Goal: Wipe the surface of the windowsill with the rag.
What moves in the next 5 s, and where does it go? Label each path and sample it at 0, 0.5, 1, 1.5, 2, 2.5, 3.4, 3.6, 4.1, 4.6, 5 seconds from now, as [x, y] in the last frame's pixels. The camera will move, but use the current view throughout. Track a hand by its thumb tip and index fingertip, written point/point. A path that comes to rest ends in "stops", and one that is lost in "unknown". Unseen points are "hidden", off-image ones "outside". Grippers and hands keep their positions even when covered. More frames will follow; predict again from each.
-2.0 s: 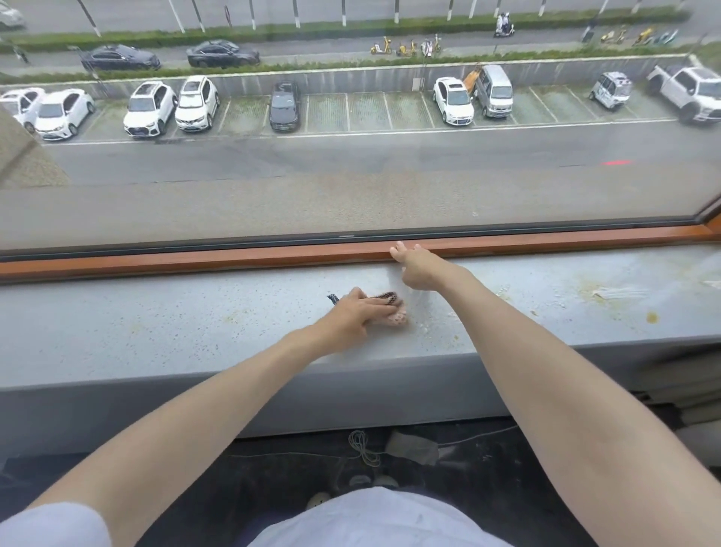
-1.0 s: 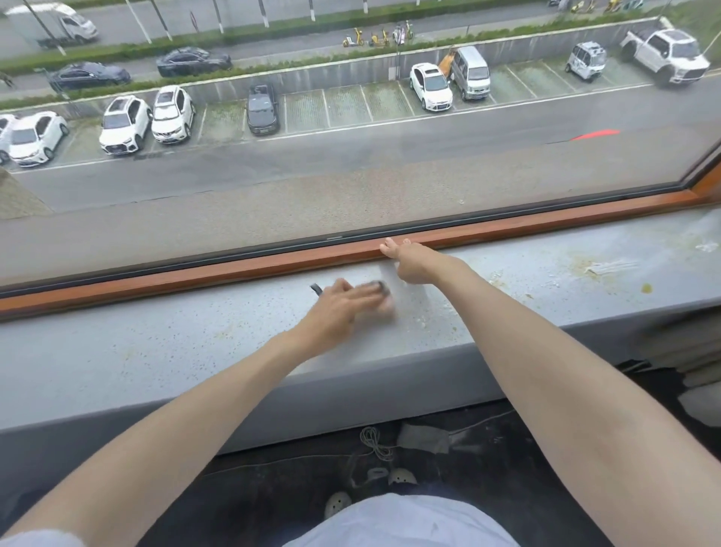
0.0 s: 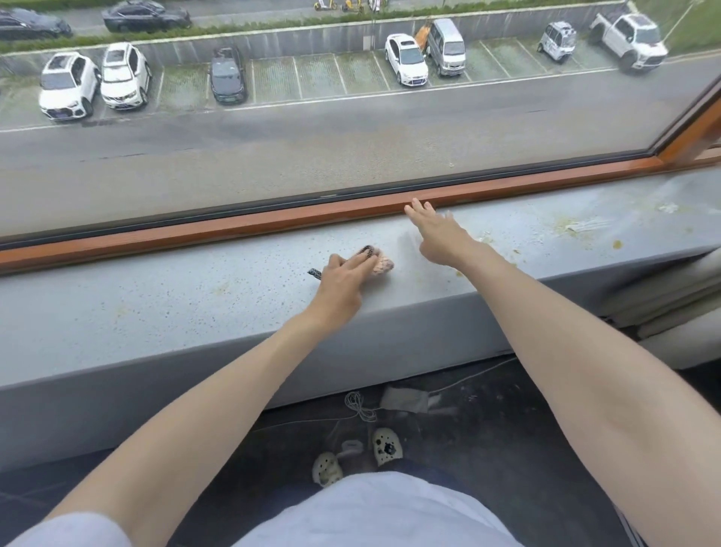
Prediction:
peach mesh rag with dark trim: [376, 263] [366, 240] [413, 230] [425, 231] [430, 222] [440, 235] [496, 266] [492, 269] [503, 267] [517, 273] [478, 250]
left hand: [342, 280]/[375, 249] [348, 250]/[368, 238] [399, 246]/[411, 232] [418, 254]/[420, 230] [420, 240]/[421, 218] [429, 250]/[434, 228] [482, 281]/[492, 256] [482, 286]/[483, 257] [493, 285]/[500, 259] [504, 289]/[518, 268] [472, 266]/[471, 242]
right hand: [438, 235]/[410, 203] [494, 255]/[470, 225] [507, 225]/[480, 201] [516, 216]/[486, 203] [509, 214]/[480, 200] [509, 214]/[480, 196] [517, 221]/[489, 204] [524, 223]/[495, 205] [530, 229]/[499, 211] [531, 232]/[501, 216] [535, 233]/[503, 218]

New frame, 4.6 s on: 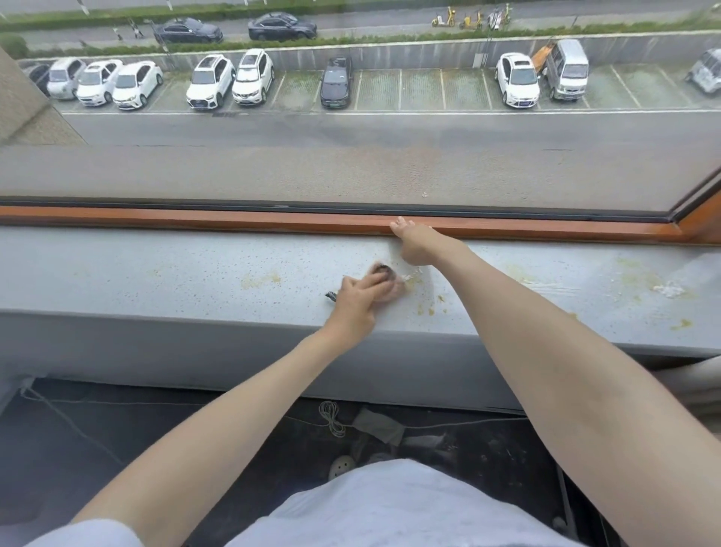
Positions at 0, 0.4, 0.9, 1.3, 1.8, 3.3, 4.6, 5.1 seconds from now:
peach mesh rag with dark trim: [389, 285] [353, 249] [371, 242] [367, 239] [401, 224] [450, 267] [430, 257] [432, 252]
left hand: [367, 300]/[392, 280] [336, 265]/[350, 239] [353, 263]/[375, 237] [341, 248]/[363, 229] [369, 235]/[400, 221] [422, 272]/[458, 262] [418, 259]/[436, 238] [425, 246]/[443, 246]
right hand: [417, 240]/[395, 216] [421, 241]/[395, 219] [431, 237]/[399, 215] [435, 237]/[398, 211] [476, 213]/[442, 190] [471, 202]/[447, 182] [506, 258]/[485, 235] [469, 238]/[466, 238]

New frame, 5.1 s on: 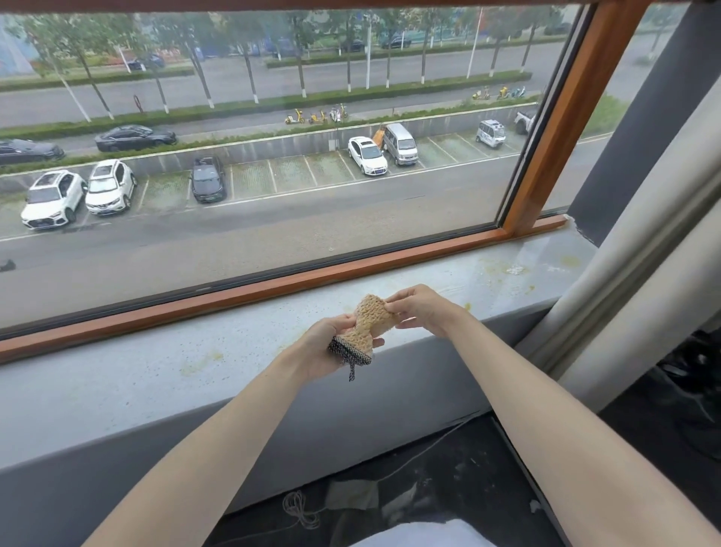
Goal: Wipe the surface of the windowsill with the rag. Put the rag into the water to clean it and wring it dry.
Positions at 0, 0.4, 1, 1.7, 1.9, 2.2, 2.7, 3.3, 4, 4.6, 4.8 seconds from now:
peach mesh rag with dark trim: [364, 327] [382, 320] [357, 284] [336, 254] [348, 261] [392, 270] [392, 282] [361, 311] [303, 455] outside outside
left hand: [358, 325]/[370, 319] [380, 309]/[392, 314] [354, 274]/[359, 278] [340, 255]/[341, 250] [352, 265]/[348, 260] [388, 269]/[395, 264] [385, 282]/[393, 278] [352, 310]/[360, 300] [288, 462]/[290, 442] outside outside
right hand: [386, 309]/[384, 310] [406, 300]/[399, 301] [442, 272]/[420, 271] [421, 256]/[401, 237] [416, 258]/[397, 241] [415, 262]/[395, 249] [416, 265]/[395, 257] [380, 302]/[376, 296] [310, 419]/[317, 422] outside outside

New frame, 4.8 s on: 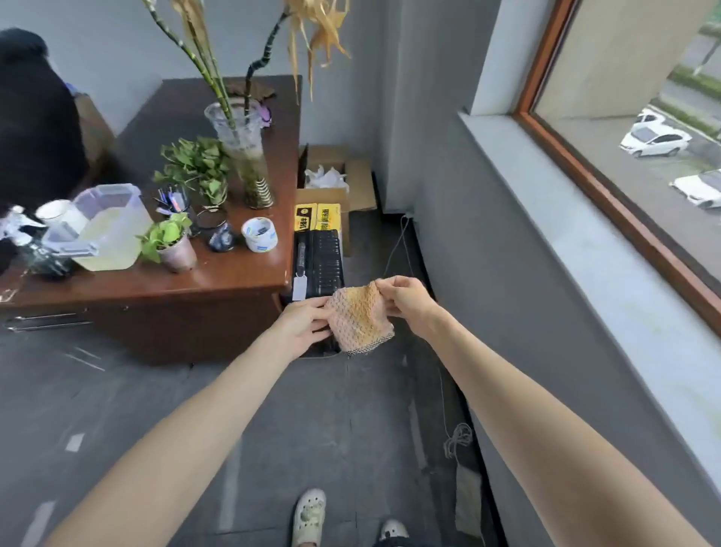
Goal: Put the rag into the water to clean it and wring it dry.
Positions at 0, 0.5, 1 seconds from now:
peach mesh rag with dark trim: [359, 317] [207, 299] [72, 257]
left hand: [335, 315]/[340, 300] [178, 274]/[190, 258] [47, 231]/[79, 212]
right hand: [378, 283]/[377, 292] [242, 273]/[236, 274] [97, 244]/[80, 237]

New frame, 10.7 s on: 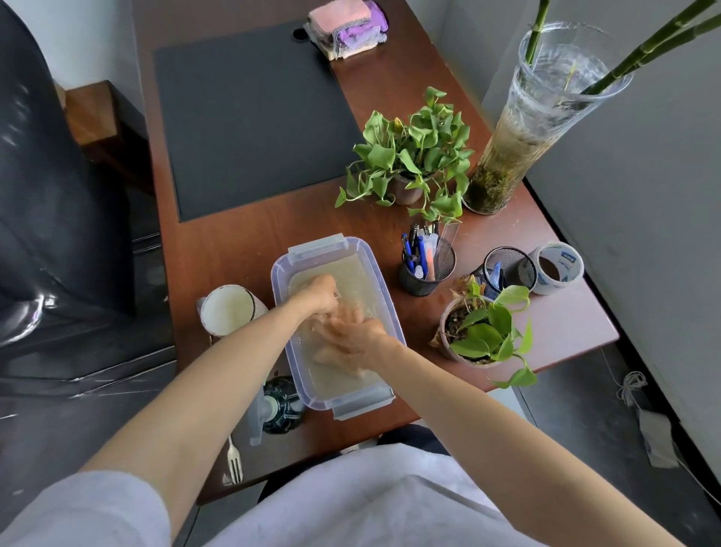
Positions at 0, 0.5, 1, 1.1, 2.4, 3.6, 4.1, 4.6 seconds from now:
left hand: [333, 307]/[332, 307] [346, 288]/[333, 302] [337, 281]/[328, 294] [330, 282]/[324, 292] [322, 284]/[332, 301] unknown

